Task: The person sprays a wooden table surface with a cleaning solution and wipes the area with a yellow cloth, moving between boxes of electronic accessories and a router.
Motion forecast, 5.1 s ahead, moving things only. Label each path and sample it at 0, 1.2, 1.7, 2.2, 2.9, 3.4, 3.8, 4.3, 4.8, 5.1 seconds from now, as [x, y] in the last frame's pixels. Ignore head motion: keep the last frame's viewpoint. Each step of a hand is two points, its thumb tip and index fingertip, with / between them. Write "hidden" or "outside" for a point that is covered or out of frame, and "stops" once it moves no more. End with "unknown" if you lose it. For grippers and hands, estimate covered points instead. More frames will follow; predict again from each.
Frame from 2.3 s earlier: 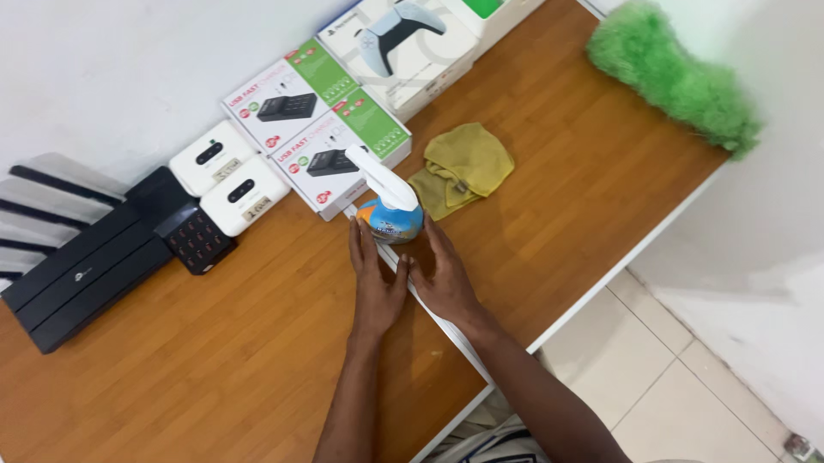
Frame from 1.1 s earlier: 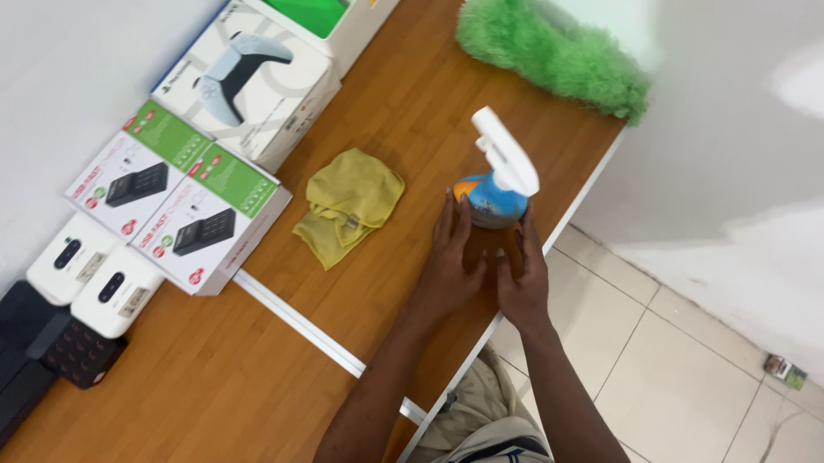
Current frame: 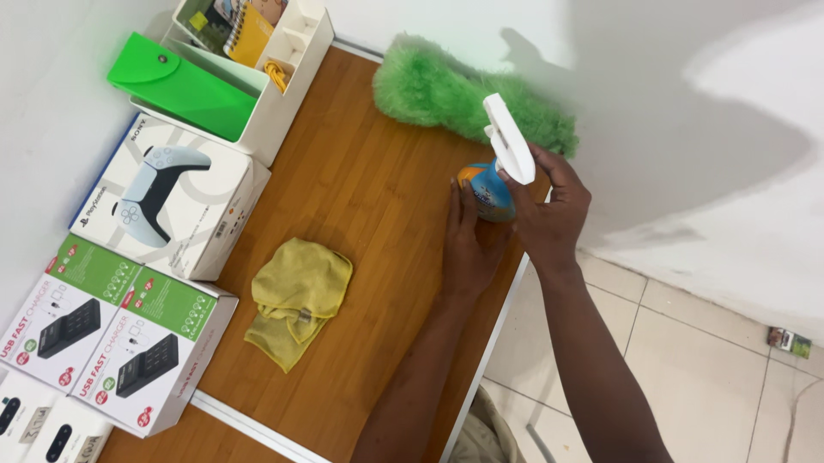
blue spray bottle: [492, 180] [514, 133] [532, 112] [528, 107] [538, 116] [538, 116] [538, 116] [538, 116] hidden hidden
yellow cloth: [299, 298] [299, 298] [299, 298] [299, 298] [299, 298] [299, 298] [299, 307] [293, 353] [272, 444] outside
left hand: [513, 225]/[463, 178] [502, 178]/[473, 133] [488, 190]/[498, 130] [488, 174]/[497, 121] [439, 212]/[446, 174] [317, 291]/[317, 256] [317, 353]/[303, 330] [308, 445]/[283, 422] outside outside
right hand: [503, 170]/[521, 143] [539, 178]/[554, 148] [544, 183]/[556, 136] [532, 175]/[549, 131] [467, 214]/[471, 177] [346, 281]/[330, 251] [308, 328]/[283, 296] [279, 400]/[259, 358] outside outside

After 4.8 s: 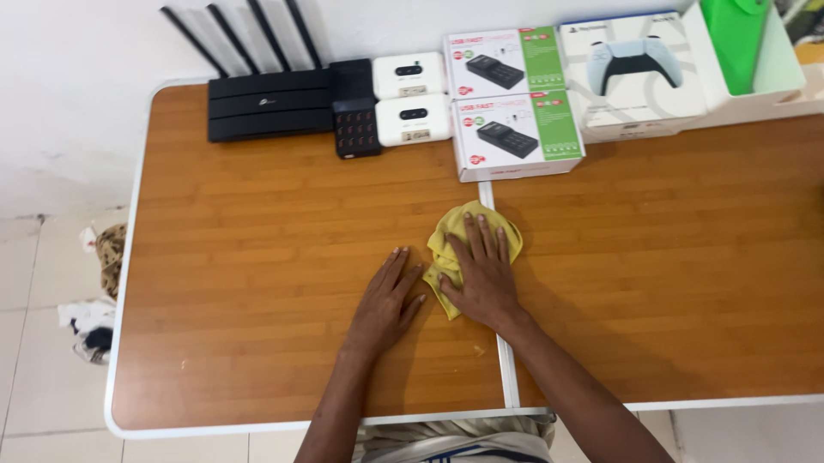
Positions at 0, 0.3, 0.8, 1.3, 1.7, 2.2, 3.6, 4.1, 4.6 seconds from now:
yellow cloth: [472, 251] [436, 242] [424, 192] [436, 258] [439, 342] [428, 290] [412, 175] [418, 203] [410, 319]
left hand: [422, 297]/[419, 263] [417, 301]/[399, 261] [417, 298]/[398, 261] [403, 289]/[393, 254] [408, 292]/[396, 262] [405, 289]/[395, 262] [404, 277]/[387, 250] [384, 273]/[368, 246] [361, 276]/[353, 252]
right hand: [443, 278]/[451, 235] [418, 267]/[414, 227] [404, 214]/[408, 176] [411, 284]/[414, 246] [412, 374]/[414, 328] [399, 315]/[411, 274] [392, 199]/[396, 160] [396, 229]/[400, 192] [388, 353]/[387, 307]

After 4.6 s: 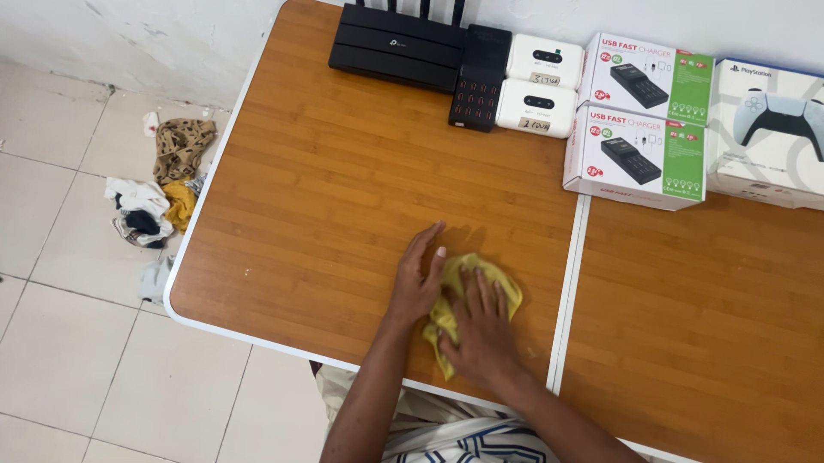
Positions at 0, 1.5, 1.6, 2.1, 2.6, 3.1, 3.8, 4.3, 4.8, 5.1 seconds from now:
yellow cloth: [471, 305] [455, 166] [454, 166] [427, 214] [395, 291] [363, 340] [418, 194] [436, 153] [414, 201] [380, 255]
left hand: [443, 249]/[441, 222] [392, 242]/[389, 219] [388, 239]/[386, 216] [370, 234]/[372, 216] [360, 249]/[359, 230] [323, 254]/[302, 229] [324, 251]/[306, 227] [326, 249]/[308, 227] [308, 248]/[306, 225] [310, 247]/[306, 227]
right hand: [438, 330]/[450, 285] [423, 188]/[434, 145] [423, 188]/[434, 147] [398, 240]/[404, 196] [373, 329]/[371, 285] [353, 386]/[331, 338] [395, 224]/[392, 180] [415, 181]/[413, 140] [388, 229]/[389, 187] [362, 287]/[353, 242]

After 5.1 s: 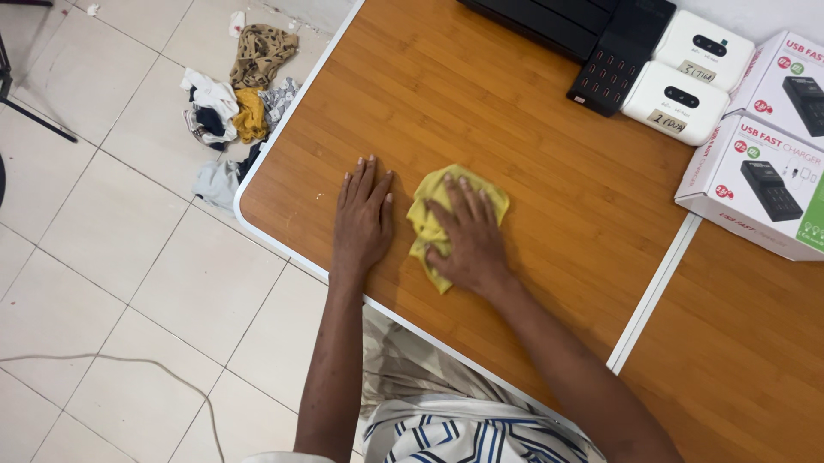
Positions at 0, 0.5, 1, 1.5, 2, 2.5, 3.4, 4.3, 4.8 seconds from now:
yellow cloth: [456, 219] [424, 257] [465, 167] [521, 79] [502, 94] [419, 172] [367, 219] [480, 59] [412, 122]
left hand: [388, 194]/[388, 171] [394, 199]/[386, 175] [398, 201]/[388, 175] [397, 194]/[387, 171] [393, 194]/[382, 171] [357, 200]/[344, 174] [298, 199]/[281, 180] [297, 199]/[284, 180] [255, 221]/[253, 193]
right hand: [429, 247]/[430, 198] [404, 287]/[395, 246] [438, 189]/[438, 148] [497, 101]/[500, 60] [474, 116]/[481, 76] [395, 192]/[395, 149] [352, 248]/[339, 207] [455, 80]/[459, 41] [389, 145]/[388, 105]

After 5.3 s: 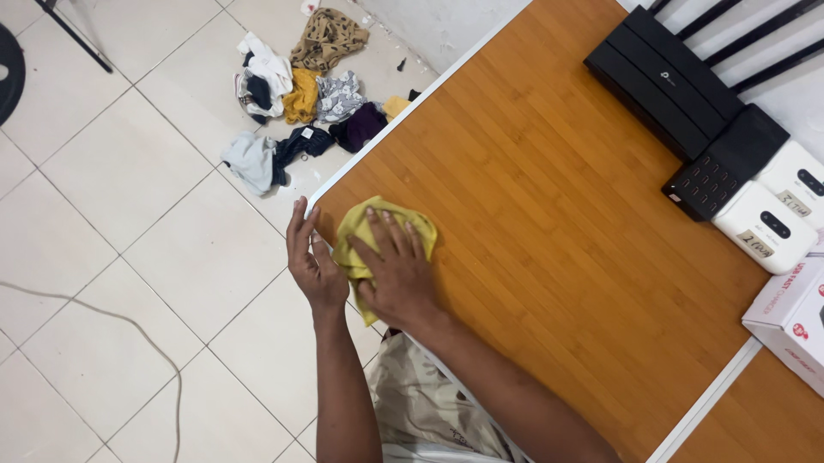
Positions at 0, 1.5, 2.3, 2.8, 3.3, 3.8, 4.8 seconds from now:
yellow cloth: [384, 248] [394, 162] [445, 132] [488, 69] [550, 10] outside [552, 111]
left hand: [315, 235]/[319, 207] [329, 223]/[318, 195] [401, 108]/[393, 100] [472, 88]/[450, 46] [466, 70]/[464, 41] [460, 66]/[462, 46] [458, 76]/[460, 52]
right hand: [363, 277]/[351, 234] [370, 191]/[364, 150] [417, 162]/[415, 121] [455, 98]/[463, 50] [520, 16]/outside [533, 1]/outside [519, 130]/[538, 89]

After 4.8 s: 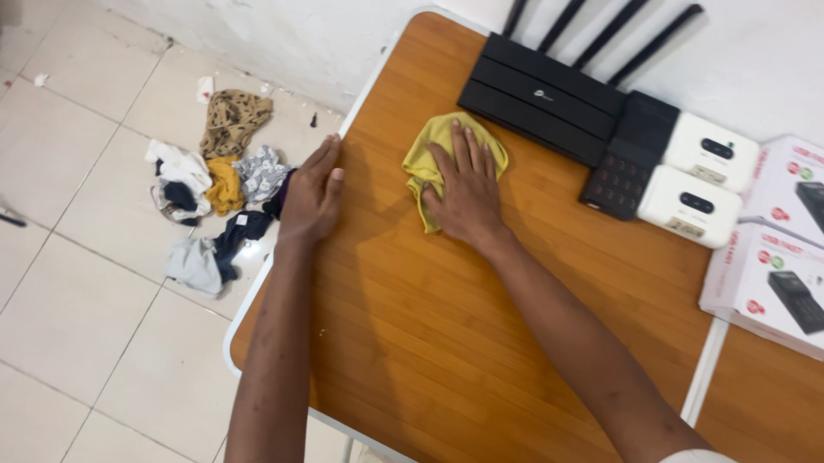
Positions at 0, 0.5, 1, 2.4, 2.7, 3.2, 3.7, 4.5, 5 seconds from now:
yellow cloth: [453, 162] [511, 208] [431, 277] [296, 324] [346, 235] [396, 133] [436, 54] [417, 101] [357, 225]
left hand: [340, 166]/[337, 136] [337, 173]/[316, 140] [346, 221]/[334, 186] [258, 237]/[291, 220] [288, 241]/[298, 217] [342, 259]/[322, 202] [339, 261]/[320, 194] [288, 255]/[289, 188] [263, 265]/[269, 189]
right hand: [427, 190]/[433, 144] [481, 235]/[492, 187] [404, 309]/[405, 258] [274, 365]/[260, 311] [318, 267]/[312, 216] [365, 154]/[374, 112] [401, 62]/[423, 29] [385, 113]/[401, 77] [328, 255]/[329, 206]

